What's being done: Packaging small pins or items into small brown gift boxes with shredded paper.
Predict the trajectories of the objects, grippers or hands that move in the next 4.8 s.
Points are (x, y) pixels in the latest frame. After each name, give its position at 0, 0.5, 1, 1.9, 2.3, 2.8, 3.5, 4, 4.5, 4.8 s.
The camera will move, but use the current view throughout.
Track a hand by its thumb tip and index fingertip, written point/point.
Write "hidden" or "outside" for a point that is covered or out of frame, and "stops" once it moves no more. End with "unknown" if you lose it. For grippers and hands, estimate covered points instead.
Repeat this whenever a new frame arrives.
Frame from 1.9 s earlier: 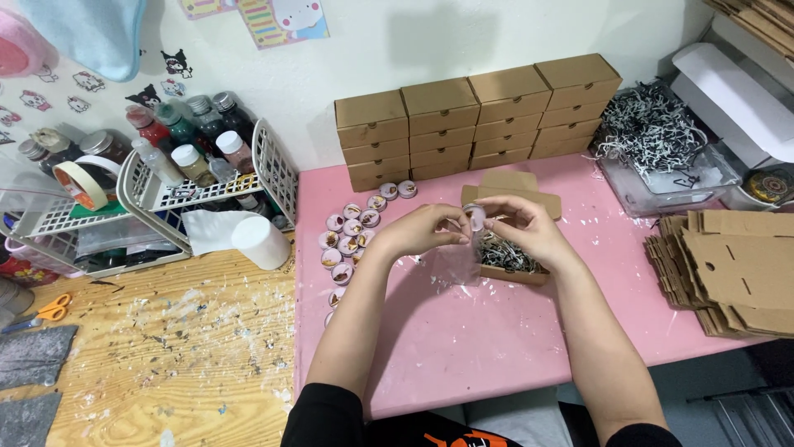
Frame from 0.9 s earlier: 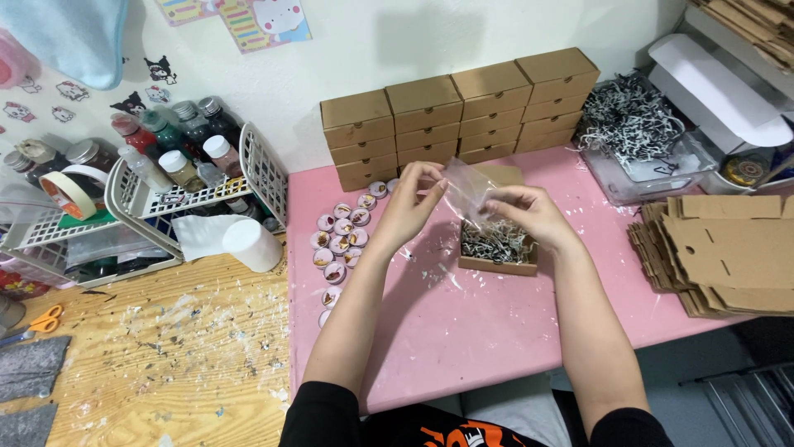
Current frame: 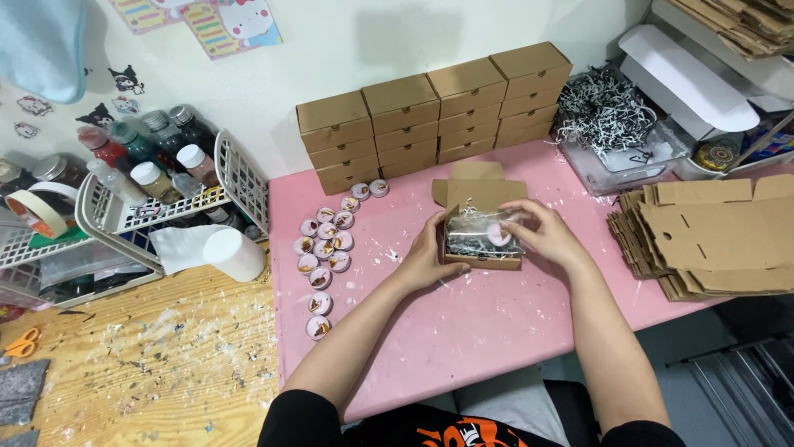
round pink pin: (498, 233) (492, 242) (493, 240) (476, 228) (478, 230) hidden hidden hidden hidden hidden
small clear plastic bag: (479, 231) (478, 238) (479, 238) (462, 227) (463, 231) hidden hidden hidden hidden hidden
left hand: (470, 272)/(442, 209) (470, 273)/(439, 210) (470, 274)/(446, 213) (460, 250)/(427, 206) (461, 253)/(429, 207) (451, 237)/(436, 207) (451, 240)/(446, 220) (467, 262)/(446, 218) (467, 259)/(446, 215) (464, 253)/(444, 209)
right hand: (504, 228)/(499, 209) (498, 242)/(503, 210) (518, 211)/(511, 210) (503, 216)/(508, 202) (508, 210)/(497, 216) (494, 239)/(491, 213) (492, 250)/(486, 220) (531, 179)/(530, 169) (588, 118)/(581, 115) (612, 118)/(616, 102)

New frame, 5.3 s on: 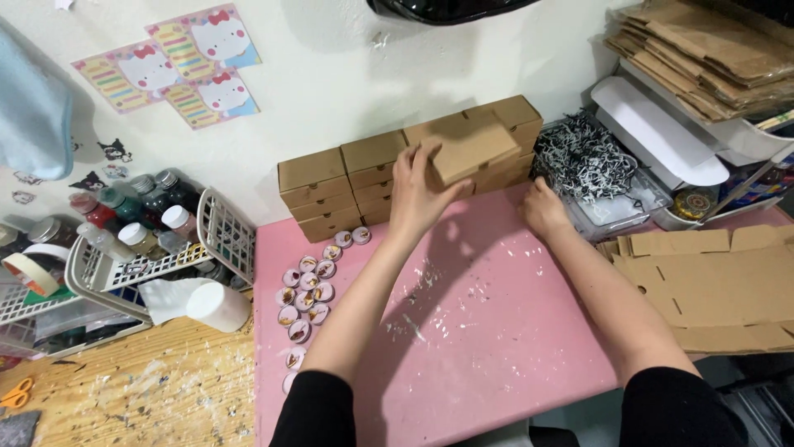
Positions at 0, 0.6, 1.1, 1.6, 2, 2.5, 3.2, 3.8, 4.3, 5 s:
brown cardboard gift box: (471, 149) (506, 105) stops
brown cardboard gift box: hidden hidden hidden (626, 297) (641, 301) (458, 279) (436, 306) (441, 310) (444, 298) (452, 299)
left hand: (469, 188)/(436, 144) (507, 122)/(482, 91) (547, 237)/(551, 209) (548, 298)/(543, 283) (504, 288)/(530, 284) (410, 281)/(406, 261) (436, 330)/(414, 286) (432, 379)/(430, 279) (442, 319)/(434, 285) (440, 317)/(438, 311)
right hand: (530, 211)/(535, 211) (589, 174)/(590, 161) (613, 257)/(657, 237) (555, 260)/(561, 272) (589, 282)/(593, 272) (450, 311)/(445, 310) (485, 330)/(476, 273) (459, 315)/(465, 265) (477, 296)/(477, 267) (539, 260)/(509, 256)

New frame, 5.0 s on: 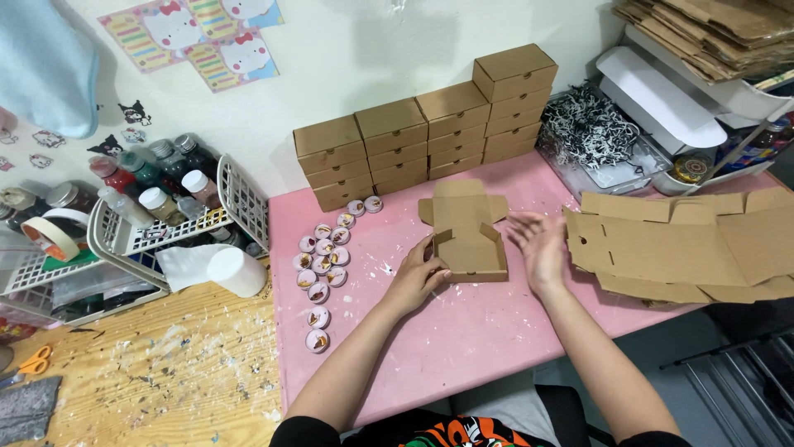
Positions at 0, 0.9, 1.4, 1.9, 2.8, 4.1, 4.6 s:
brown cardboard gift box: (468, 243) (481, 222) (492, 211) (492, 211) (492, 211) (492, 211) (487, 224)
clump of black and white shredded paper: hidden hidden (612, 119) (602, 130) (508, 128) (489, 205) (486, 231)
left hand: (449, 274)/(447, 270) (466, 235)/(460, 222) (603, 138)/(597, 100) (605, 139)/(591, 112) (494, 130)/(501, 114) (477, 225)/(473, 215) (469, 246)/(468, 217)
right hand: (545, 215)/(515, 215) (601, 116)/(592, 138) (627, 124)/(627, 114) (609, 149)/(628, 101) (625, 152)/(626, 137) (501, 189)/(495, 179) (503, 233)/(490, 209)

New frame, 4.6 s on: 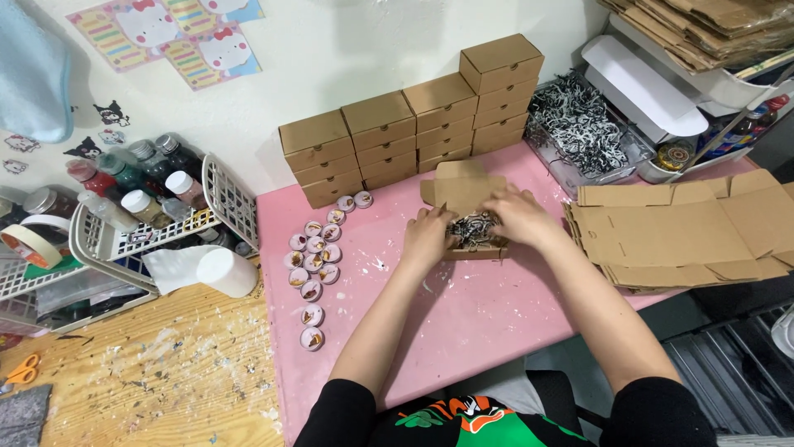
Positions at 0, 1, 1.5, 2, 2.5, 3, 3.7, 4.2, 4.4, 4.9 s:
small clear plastic bag: hidden hidden hidden hidden (570, 159) (583, 158) (564, 162) (459, 211) (457, 207) (458, 221)
left hand: (455, 245)/(454, 216) (455, 239)/(455, 233) (472, 243)/(464, 241) (470, 242)/(458, 245) (470, 244)/(458, 244) (469, 243)/(456, 234) (460, 235)/(447, 216) (437, 207)/(441, 205) (435, 207)/(434, 203) (455, 254)/(453, 187)
right hand: (490, 231)/(476, 207) (494, 235)/(472, 243) (569, 133)/(556, 130) (558, 178)/(572, 147) (569, 159)/(573, 152) (583, 168)/(585, 161) (590, 162)/(604, 144) (471, 226)/(473, 216) (465, 233)/(477, 212) (476, 228)/(483, 217)

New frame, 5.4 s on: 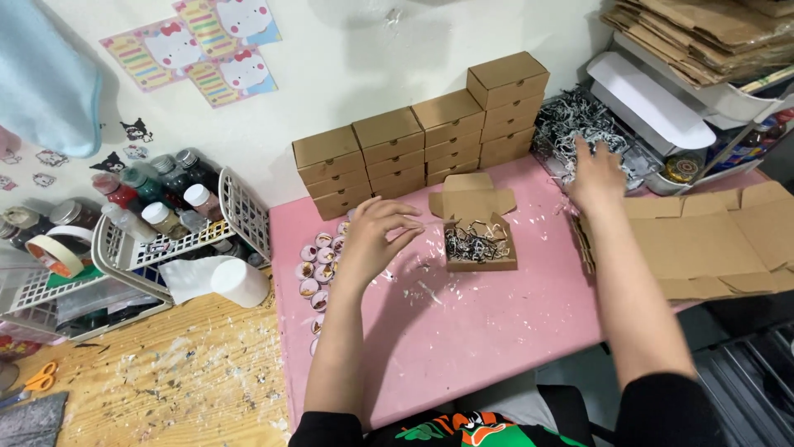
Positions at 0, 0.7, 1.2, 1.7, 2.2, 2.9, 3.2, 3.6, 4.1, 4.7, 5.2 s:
small clear plastic bag: (419, 238) (408, 262) (408, 262) (408, 262) (408, 262) (408, 262) (408, 262) (408, 262) (408, 262) (384, 287) (384, 253)
small tuft of black and white shredded paper: hidden (575, 122) (532, 170) (449, 201) (470, 239) hidden hidden hidden hidden hidden hidden
left hand: (418, 233)/(418, 225) (434, 271)/(413, 234) (514, 168)/(522, 154) (447, 196)/(456, 186) (459, 250)/(474, 237) (454, 217)/(452, 201) (494, 251)/(483, 247) (493, 252)/(482, 247) (477, 246)/(474, 239) (395, 303)/(385, 267) (374, 258)/(342, 240)
right hand: (572, 187)/(580, 137) (592, 92)/(594, 89) (527, 187)/(531, 139) (636, 101)/(628, 93) (521, 231)/(516, 208) (522, 188)/(507, 170) (577, 165)/(569, 175) (558, 151)/(564, 138) (598, 153)/(583, 137) (412, 295)/(400, 266) (412, 260)/(420, 232)

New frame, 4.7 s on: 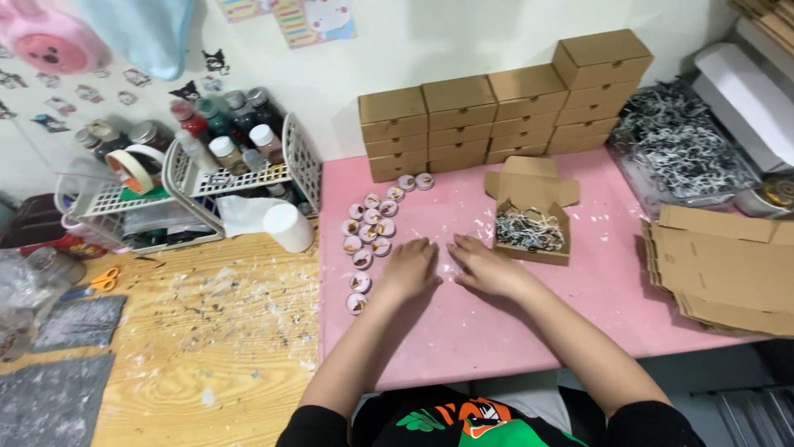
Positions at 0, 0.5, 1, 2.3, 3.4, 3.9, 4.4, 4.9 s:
small clear plastic bag: (444, 261) (453, 227) (438, 228) (435, 275) (359, 190) (378, 202) (456, 257) (467, 261)
round pink pin: (381, 246) (381, 246) (381, 246) (381, 246) hidden (456, 200) (459, 221) (462, 236)
left hand: (438, 280)/(435, 243) (429, 232)/(398, 208) (427, 243)/(427, 246) (447, 265)/(446, 255) (375, 214)/(370, 210) (373, 216)/(378, 216) (451, 263)/(457, 256) (461, 260)/(463, 252)
right hand: (457, 276)/(451, 245) (465, 241)/(478, 215) (481, 231)/(471, 229) (459, 273)/(458, 267) (384, 264)/(388, 241) (458, 215)/(458, 191) (474, 229)/(467, 211) (476, 236)/(467, 227)

